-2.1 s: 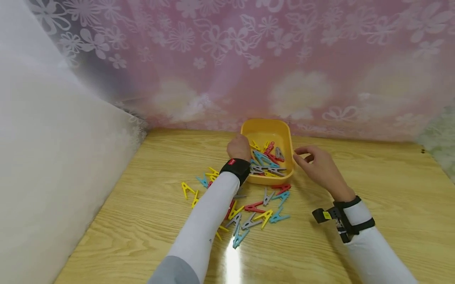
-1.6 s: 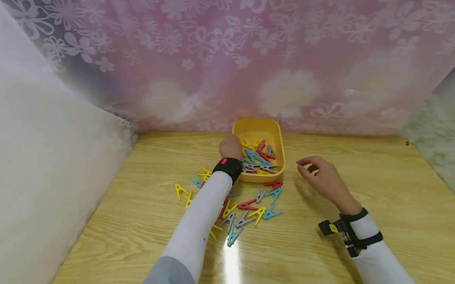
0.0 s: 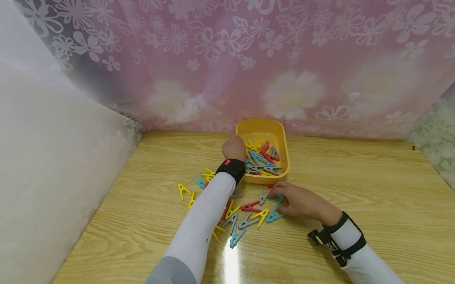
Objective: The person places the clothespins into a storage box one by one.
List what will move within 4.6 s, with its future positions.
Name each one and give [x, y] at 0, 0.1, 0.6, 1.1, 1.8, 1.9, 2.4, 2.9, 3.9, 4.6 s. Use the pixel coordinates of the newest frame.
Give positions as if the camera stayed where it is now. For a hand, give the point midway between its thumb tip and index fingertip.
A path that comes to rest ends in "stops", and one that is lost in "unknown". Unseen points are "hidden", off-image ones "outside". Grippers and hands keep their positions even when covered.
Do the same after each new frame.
blue clothespin: [279, 200] [279, 200] [285, 202] [291, 204] [290, 198] [290, 198] [274, 151] hidden hidden hidden
red clothespin: [272, 186] [272, 186] [272, 186] [272, 186] [272, 186] [272, 186] [272, 186] [272, 186] [279, 188] [294, 174]
right hand: [276, 202] [276, 202] [282, 206] [286, 207] [290, 200] [290, 199] [272, 153] [275, 177] [277, 193] [289, 175]

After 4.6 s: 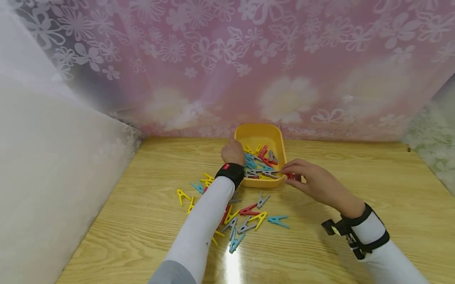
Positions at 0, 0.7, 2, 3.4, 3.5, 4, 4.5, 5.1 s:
red clothespin: [291, 177] [252, 170] stops
right hand: [286, 178] [276, 162] [288, 218] [291, 147] [291, 147] [285, 146] stops

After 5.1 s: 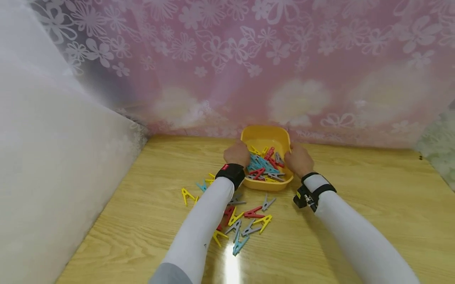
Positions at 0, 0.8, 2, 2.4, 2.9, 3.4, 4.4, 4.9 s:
yellow clothespin: [187, 195] hidden [185, 191] [185, 191] [193, 173] [242, 145] [259, 152] [259, 152]
left hand: [247, 148] [216, 148] [191, 201] [191, 202] [197, 185] [246, 152] [207, 173] [204, 181]

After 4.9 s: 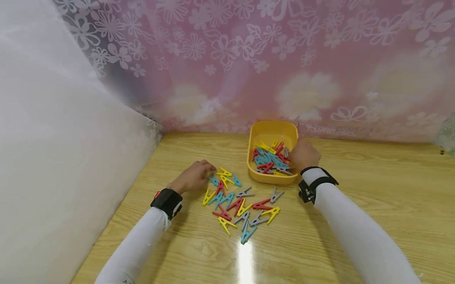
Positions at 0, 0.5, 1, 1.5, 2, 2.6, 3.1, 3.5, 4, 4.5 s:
blue clothespin: [214, 181] [212, 181] [214, 163] [267, 147] hidden hidden hidden hidden hidden hidden
yellow clothespin: [225, 173] [225, 173] [225, 173] [225, 173] [225, 173] [225, 173] [225, 172] [222, 169] [230, 143] [264, 148]
left hand: [215, 174] [210, 178] [212, 165] [262, 144] [227, 156] [222, 169] [223, 171] [221, 170] [231, 147] [262, 135]

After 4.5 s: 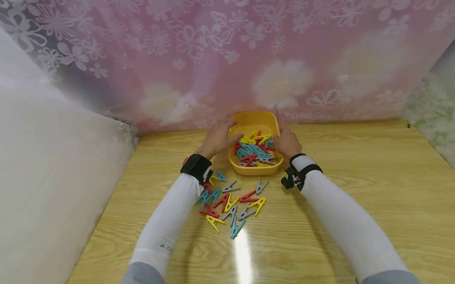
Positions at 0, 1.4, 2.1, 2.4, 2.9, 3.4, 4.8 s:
yellow clothespin: hidden [189, 200] [191, 192] [200, 164] [253, 143] stops
left hand: [243, 129] [195, 192] [196, 183] [205, 156] [245, 124] [222, 144] [198, 207]

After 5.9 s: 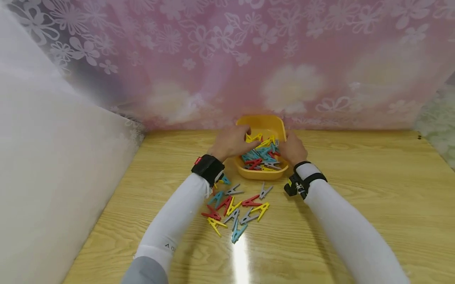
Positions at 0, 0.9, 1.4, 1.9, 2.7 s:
red clothespin: [209, 187] [209, 187] [206, 184] [204, 173] hidden
left hand: [256, 141] [206, 186] [209, 195] [205, 183] [246, 143]

